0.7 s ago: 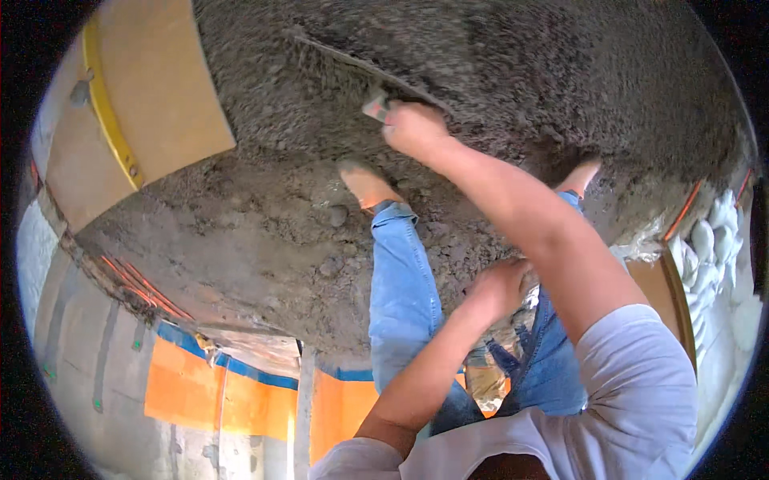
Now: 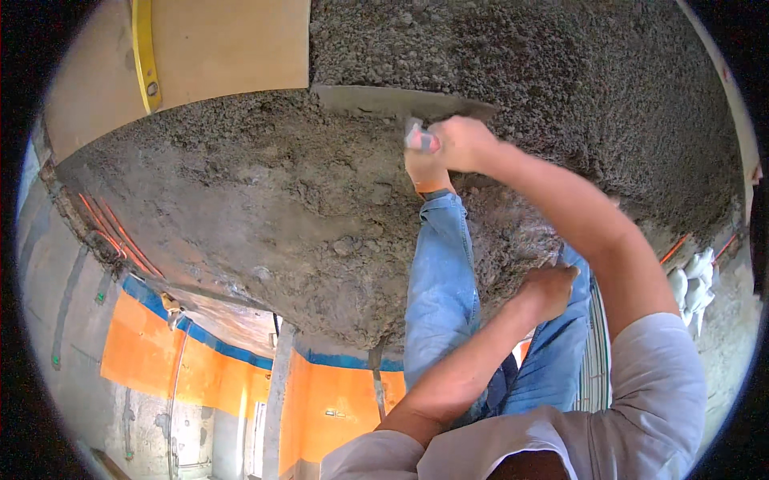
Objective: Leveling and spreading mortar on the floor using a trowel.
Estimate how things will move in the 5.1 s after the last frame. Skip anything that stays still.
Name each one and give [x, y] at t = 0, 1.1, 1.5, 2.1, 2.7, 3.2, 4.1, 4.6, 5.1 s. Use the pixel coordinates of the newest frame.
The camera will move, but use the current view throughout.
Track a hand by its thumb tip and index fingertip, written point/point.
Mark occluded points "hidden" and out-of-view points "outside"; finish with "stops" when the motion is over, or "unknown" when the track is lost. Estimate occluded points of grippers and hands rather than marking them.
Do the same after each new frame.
long steel trowel with red and gray handle: [407, 104] [422, 45] outside [407, 102] [412, 19] outside [340, 106] [599, 152] [627, 160]
left hand: [565, 290]/[569, 278] [566, 282]/[572, 264] [565, 277]/[575, 262] [569, 280]/[577, 267] [562, 266]/[566, 258] [561, 257]/[566, 248] [558, 299]/[562, 289] [549, 297]/[554, 285] [539, 284]/[540, 268]
right hand: [436, 141]/[443, 137] [455, 93]/[459, 91] [453, 1]/outside [440, 134]/[439, 127] [425, 78]/[434, 81] outside [358, 177]/[360, 168] [562, 179]/[564, 165] [599, 183]/[598, 170]

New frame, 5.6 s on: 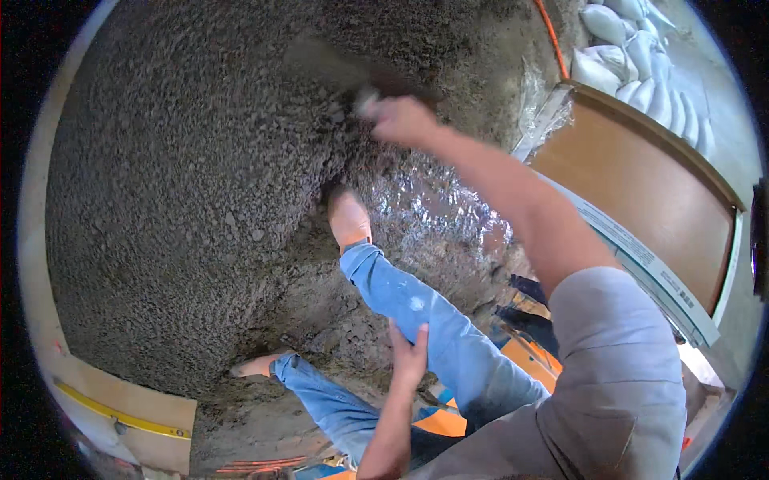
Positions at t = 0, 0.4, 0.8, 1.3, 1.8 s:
long steel trowel with red and gray handle: [358, 74] [476, 157] [515, 241] [304, 28] [479, 72]
left hand: [426, 322]/[397, 313] [414, 331]/[392, 323] [383, 377]/[360, 363] [418, 347]/[395, 338] [457, 330]/[432, 326]
right hand: [388, 123]/[382, 108] [492, 197]/[492, 198] [501, 286]/[502, 287] [326, 76]/[324, 73] [492, 103]/[491, 113]

